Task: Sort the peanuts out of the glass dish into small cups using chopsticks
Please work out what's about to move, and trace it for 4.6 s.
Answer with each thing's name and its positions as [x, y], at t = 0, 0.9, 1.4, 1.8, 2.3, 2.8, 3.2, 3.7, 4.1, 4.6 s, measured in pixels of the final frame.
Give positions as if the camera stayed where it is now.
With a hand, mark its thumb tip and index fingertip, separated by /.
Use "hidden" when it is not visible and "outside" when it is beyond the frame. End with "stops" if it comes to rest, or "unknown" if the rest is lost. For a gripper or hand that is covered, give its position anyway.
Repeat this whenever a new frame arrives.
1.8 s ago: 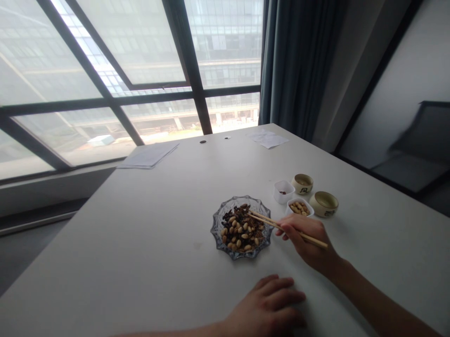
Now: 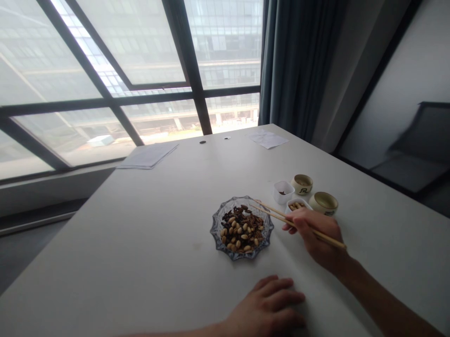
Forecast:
pair of wooden chopsticks: [297, 226] [290, 230] [296, 231] [332, 206] [326, 211] [300, 232] [305, 228] [343, 203] [334, 207] [292, 233]
small reddish-brown nut: hidden hidden [251, 209] [280, 182] hidden hidden hidden hidden hidden hidden
small reddish-brown nut: hidden hidden hidden hidden hidden hidden [250, 216] [284, 185] hidden hidden
right hand: [294, 218]/[285, 223] [286, 225]/[278, 233] [291, 223]/[281, 233] [331, 194]/[316, 194] [324, 200]/[309, 202] [297, 218]/[288, 234] [306, 215]/[292, 227] [345, 186]/[325, 194] [339, 191]/[319, 198] [293, 221]/[284, 234]

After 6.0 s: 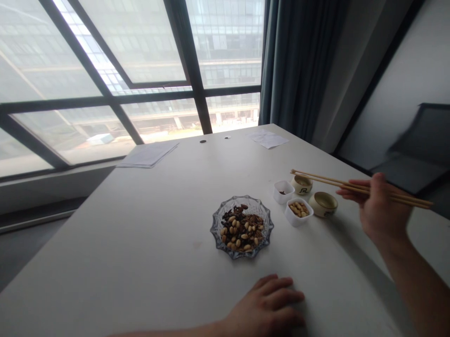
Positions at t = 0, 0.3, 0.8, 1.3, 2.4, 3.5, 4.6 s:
pair of wooden chopsticks: [363, 188] [371, 188] [329, 203] [294, 224] [283, 223] [276, 225] [363, 187]
right hand: [373, 173]/[351, 185] [375, 171]/[360, 183] [333, 187]/[319, 197] [294, 210]/[285, 222] [291, 207]/[280, 219] [282, 216]/[273, 222] [363, 174]/[353, 182]

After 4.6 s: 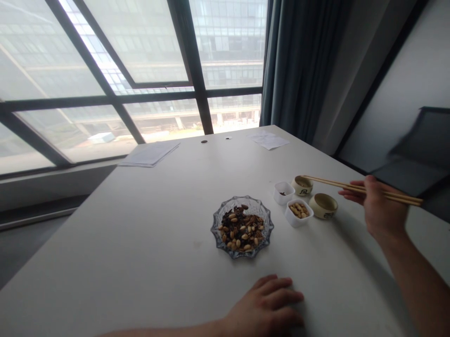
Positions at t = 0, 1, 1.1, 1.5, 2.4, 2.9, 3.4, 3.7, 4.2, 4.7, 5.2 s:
pair of wooden chopsticks: [363, 189] [276, 227] [275, 227] [291, 213] [337, 195] [286, 225] [283, 225] [308, 206] [362, 189] [337, 185] [291, 163]
pale nut: hidden [232, 216] [232, 216] [243, 200] hidden hidden hidden hidden hidden hidden hidden
pale nut: hidden hidden hidden hidden hidden hidden [236, 224] [255, 198] [292, 176] [270, 171] [270, 171]
left hand: outside/[299, 323] outside/[299, 321] outside/[300, 321] outside/[300, 321] outside/[300, 323] [298, 336]/[300, 321] outside/[299, 322] outside/[300, 321] outside/[300, 323] [296, 336]/[299, 322] [297, 331]/[300, 320]
right hand: [363, 176]/[353, 184] [275, 222]/[269, 223] [275, 222]/[268, 223] [296, 204]/[288, 207] [340, 183]/[329, 189] [290, 213]/[281, 222] [288, 212]/[280, 221] [315, 193]/[304, 201] [367, 175]/[355, 185] [340, 169]/[328, 179] [285, 151]/[288, 161]

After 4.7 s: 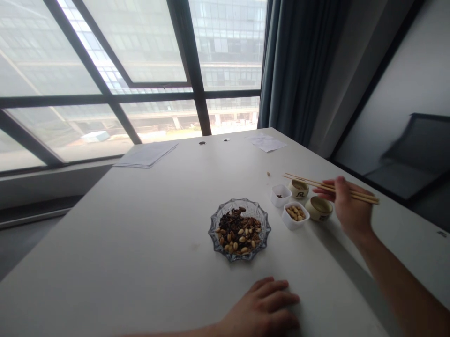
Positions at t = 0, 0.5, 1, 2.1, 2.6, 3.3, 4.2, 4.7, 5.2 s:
pair of wooden chopsticks: [332, 188] [288, 166] [286, 167] [288, 230] [284, 237] [306, 214] [302, 218] [277, 238] [290, 224]
pale nut: hidden hidden hidden hidden [235, 245] [250, 211] hidden hidden hidden
right hand: [335, 173]/[323, 183] [282, 154]/[285, 164] [282, 157]/[282, 165] [291, 211]/[281, 225] [284, 220]/[278, 234] [316, 198]/[305, 209] [311, 205]/[298, 213] [280, 226]/[272, 237] [297, 213]/[286, 222]

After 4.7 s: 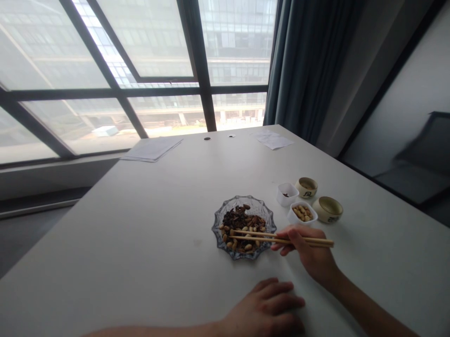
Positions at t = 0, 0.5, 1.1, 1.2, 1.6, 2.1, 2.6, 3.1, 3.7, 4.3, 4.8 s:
pair of wooden chopsticks: [283, 238] [297, 225] [282, 234] [284, 231] [356, 198] [357, 199] [280, 238] [280, 235] [372, 196] [320, 209] [271, 239]
pale nut: hidden hidden [233, 226] [234, 223] [294, 174] hidden hidden hidden hidden hidden hidden
pale nut: hidden hidden hidden hidden hidden hidden hidden [230, 225] [314, 169] hidden hidden
right hand: [287, 227]/[277, 236] [305, 213]/[292, 222] [287, 223]/[277, 231] [291, 220]/[281, 227] [360, 187]/[348, 194] [363, 188]/[347, 194] [282, 233]/[273, 237] [285, 224]/[275, 231] [380, 185]/[366, 190] [330, 199]/[316, 205] [271, 234]/[262, 235]

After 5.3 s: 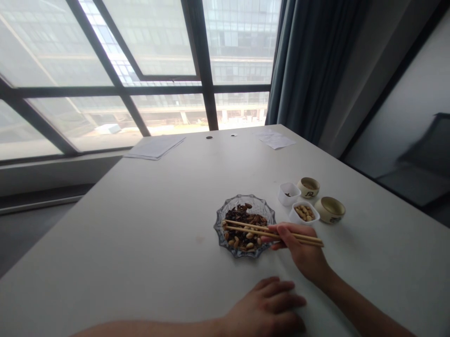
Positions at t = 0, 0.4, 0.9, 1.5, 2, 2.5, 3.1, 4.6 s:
pair of wooden chopsticks: [274, 234] [338, 197] [381, 198] [288, 232] [274, 235] [289, 224] [373, 197] [289, 228]
pale nut: [225, 224] [282, 170] hidden hidden hidden hidden hidden hidden
pale nut: hidden hidden hidden hidden [226, 228] [236, 211] [312, 183] hidden
right hand: [277, 224]/[267, 228] [347, 190]/[338, 194] [379, 188]/[371, 191] [293, 221]/[284, 227] [275, 226]/[265, 232] [296, 213]/[285, 218] [382, 183]/[365, 190] [301, 214]/[287, 222]

